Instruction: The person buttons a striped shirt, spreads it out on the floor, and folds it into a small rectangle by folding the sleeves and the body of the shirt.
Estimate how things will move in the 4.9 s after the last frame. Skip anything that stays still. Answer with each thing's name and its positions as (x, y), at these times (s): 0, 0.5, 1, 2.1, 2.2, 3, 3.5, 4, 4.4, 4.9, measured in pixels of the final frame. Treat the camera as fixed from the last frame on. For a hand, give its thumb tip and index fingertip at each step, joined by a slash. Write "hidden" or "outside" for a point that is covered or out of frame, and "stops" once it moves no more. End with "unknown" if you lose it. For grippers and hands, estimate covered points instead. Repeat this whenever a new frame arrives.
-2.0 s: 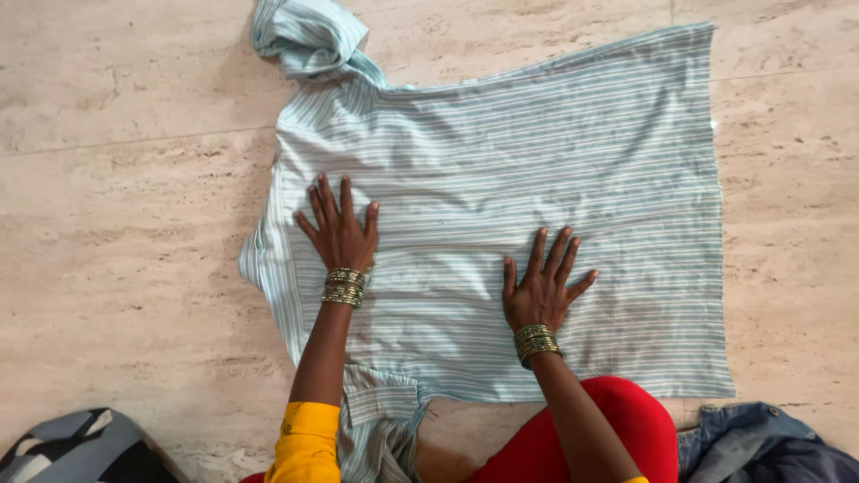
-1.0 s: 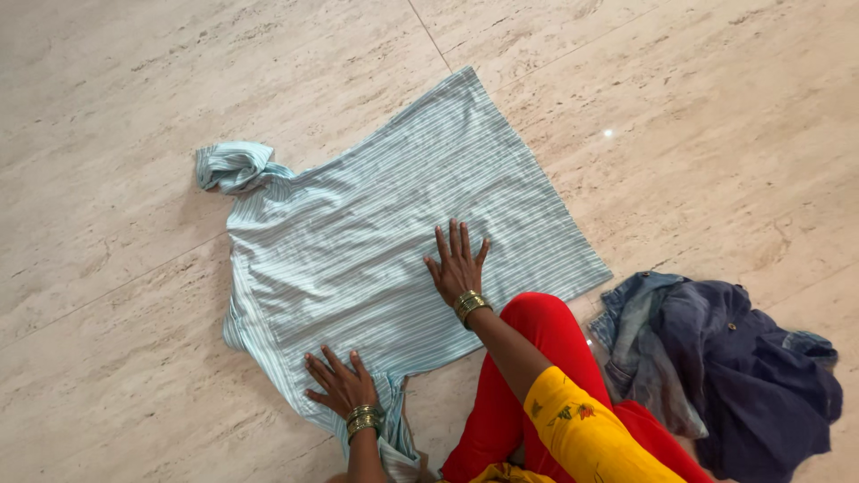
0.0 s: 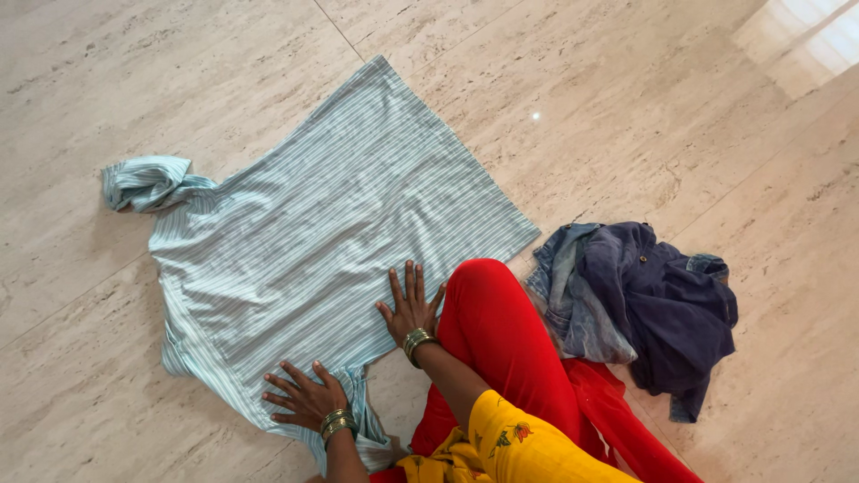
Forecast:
right hand: (376, 303)/(392, 270) (378, 302)/(393, 272) (373, 303)/(387, 274) (375, 306)/(389, 277) (374, 306)/(388, 277) (377, 313)/(390, 282) (347, 403)/(343, 367) (312, 403)/(310, 362) (351, 319)/(342, 269) (374, 351)/(364, 323)

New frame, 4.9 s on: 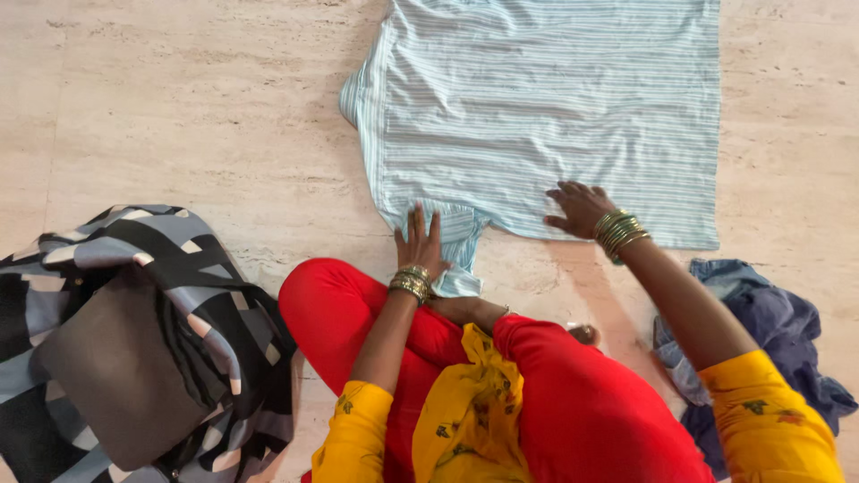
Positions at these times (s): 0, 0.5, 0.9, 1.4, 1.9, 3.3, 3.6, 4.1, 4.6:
light blue striped shirt: (537, 107) (539, 112) (544, 111) (544, 111) (544, 111) (544, 111) (544, 111) (544, 111) (538, 147)
left hand: (452, 263)/(435, 211) (429, 231)/(418, 225) (432, 125)/(418, 93) (435, 126)/(412, 97) (467, 75)/(452, 43) (466, 75)/(446, 46) (459, 161)/(440, 133) (450, 177)/(419, 149) (422, 264)/(385, 261)
right hand: (541, 220)/(546, 191) (526, 208)/(539, 175) (446, 162)/(458, 128) (652, 115)/(683, 105) (494, 130)/(507, 100) (683, 115)/(722, 108) (489, 188)/(511, 154) (685, 188)/(724, 182) (705, 254)/(737, 254)

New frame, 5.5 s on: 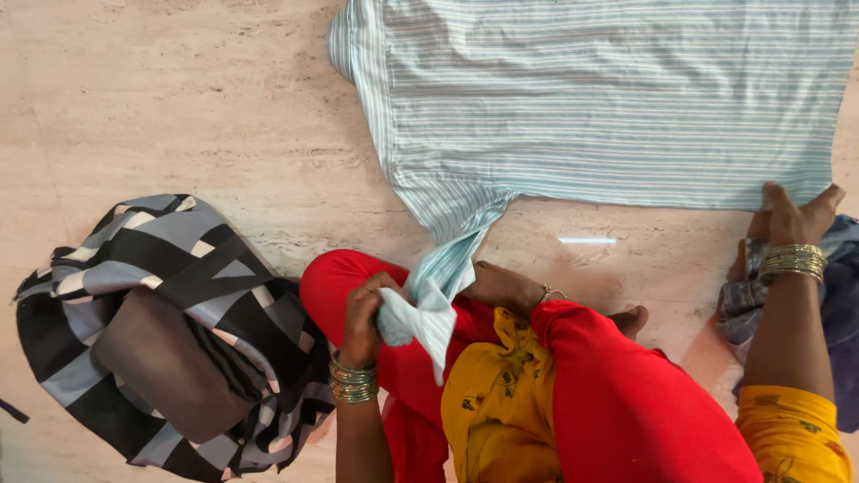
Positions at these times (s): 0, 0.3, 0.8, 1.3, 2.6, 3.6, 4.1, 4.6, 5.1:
light blue striped shirt: (591, 87) (591, 93) (583, 93) (583, 83) (571, 66) (578, 65) (602, 55) (592, 18) (571, 50)
left hand: (387, 294)/(403, 298) (494, 280)/(492, 279) (560, 290)/(552, 268) (447, 219)/(431, 227) (443, 218)/(439, 222) (429, 226)/(425, 244) (430, 165)/(434, 164) (385, 18)/(386, 16) (397, 134)/(389, 130)
right hand: (770, 189)/(818, 178) (764, 183)/(812, 170) (732, 171)/(819, 163) (794, 172)/(799, 170) outside (758, 192)/(819, 187) (816, 171)/(824, 167) (844, 45)/(854, 35) (500, 234)/(504, 226)

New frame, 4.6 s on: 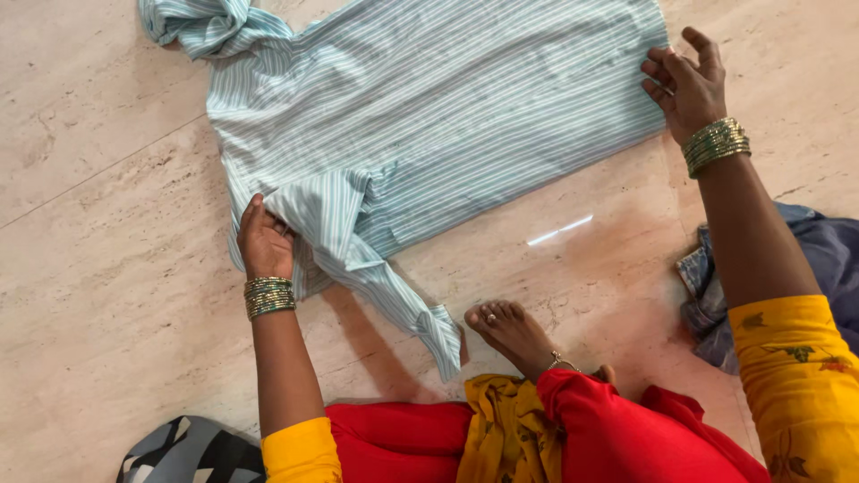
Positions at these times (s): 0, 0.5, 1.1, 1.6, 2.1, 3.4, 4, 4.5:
light blue striped shirt: (436, 121) (431, 147) (429, 162) (426, 168) (429, 173) (435, 159) (434, 151) (434, 151)
left hand: (257, 200)/(260, 192) (318, 280)/(311, 276) (303, 256)/(309, 260) (303, 257)/(306, 268) (319, 264)/(315, 271) (314, 297)/(311, 298) (427, 225)/(394, 196) (407, 241)/(363, 211)
right hand: (673, 53)/(680, 37) (443, 342)/(447, 326) (476, 305)/(474, 325) (552, 336)/(535, 301) (644, 245)/(636, 219) (669, 137)/(689, 103) (485, 213)/(485, 172) (550, 168)/(561, 120)

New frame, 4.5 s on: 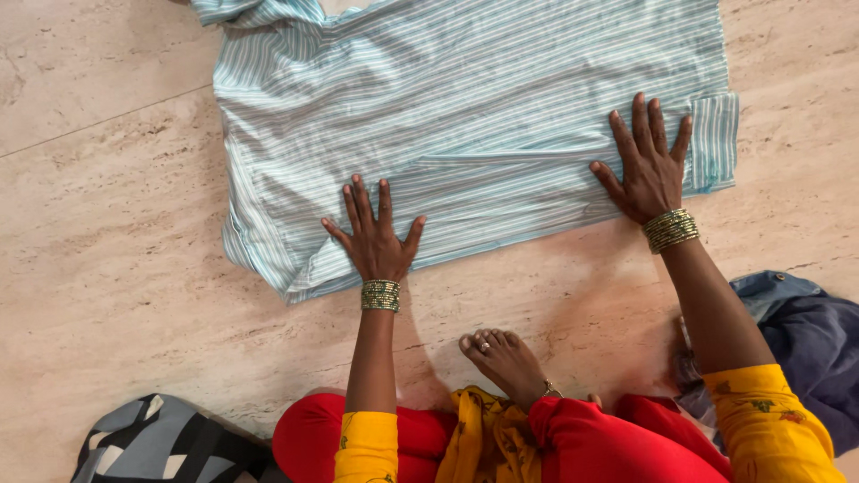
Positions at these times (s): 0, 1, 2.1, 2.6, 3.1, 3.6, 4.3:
light blue striped shirt: (472, 134) (491, 207) (507, 174) (505, 163) (499, 199) (492, 197) (488, 199)
left hand: (423, 219)/(380, 183) (388, 313)/(348, 291) (280, 122)/(252, 105) (256, 73)/(254, 75) (308, 243)/(303, 240) (309, 254)/(303, 252) (320, 256)/(312, 256)
right hand: (592, 164)/(612, 111) (601, 255)/(620, 210) (693, 20)/(687, 8) outside (723, 150)/(717, 145) (704, 180)/(698, 171) (717, 184)/(706, 182)

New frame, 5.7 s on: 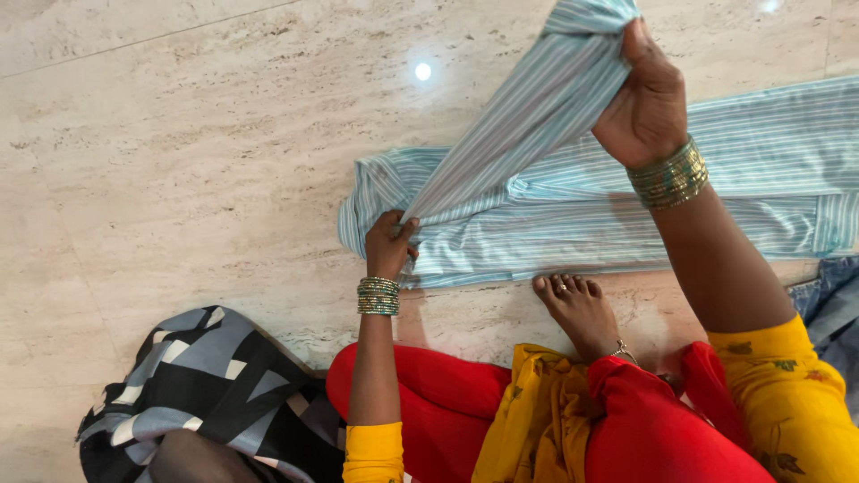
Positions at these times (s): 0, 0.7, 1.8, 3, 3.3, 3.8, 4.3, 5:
light blue striped shirt: (591, 195) (608, 198) (606, 196) (603, 185) (612, 181) (614, 179) (583, 180) (583, 180)
left hand: (416, 218)/(409, 216) (406, 229)/(409, 218) (404, 235)/(418, 212) (438, 187)/(432, 184) (502, 184)/(485, 169) (569, 229)/(584, 196) (557, 203)/(533, 163) (553, 200)/(523, 157)
right hand: (641, 32)/(609, 31) (719, 300)/(669, 308) (666, 480)/(565, 391) outside/(799, 157) (855, 156)/(843, 153) outside outside (708, 154)/(761, 111)

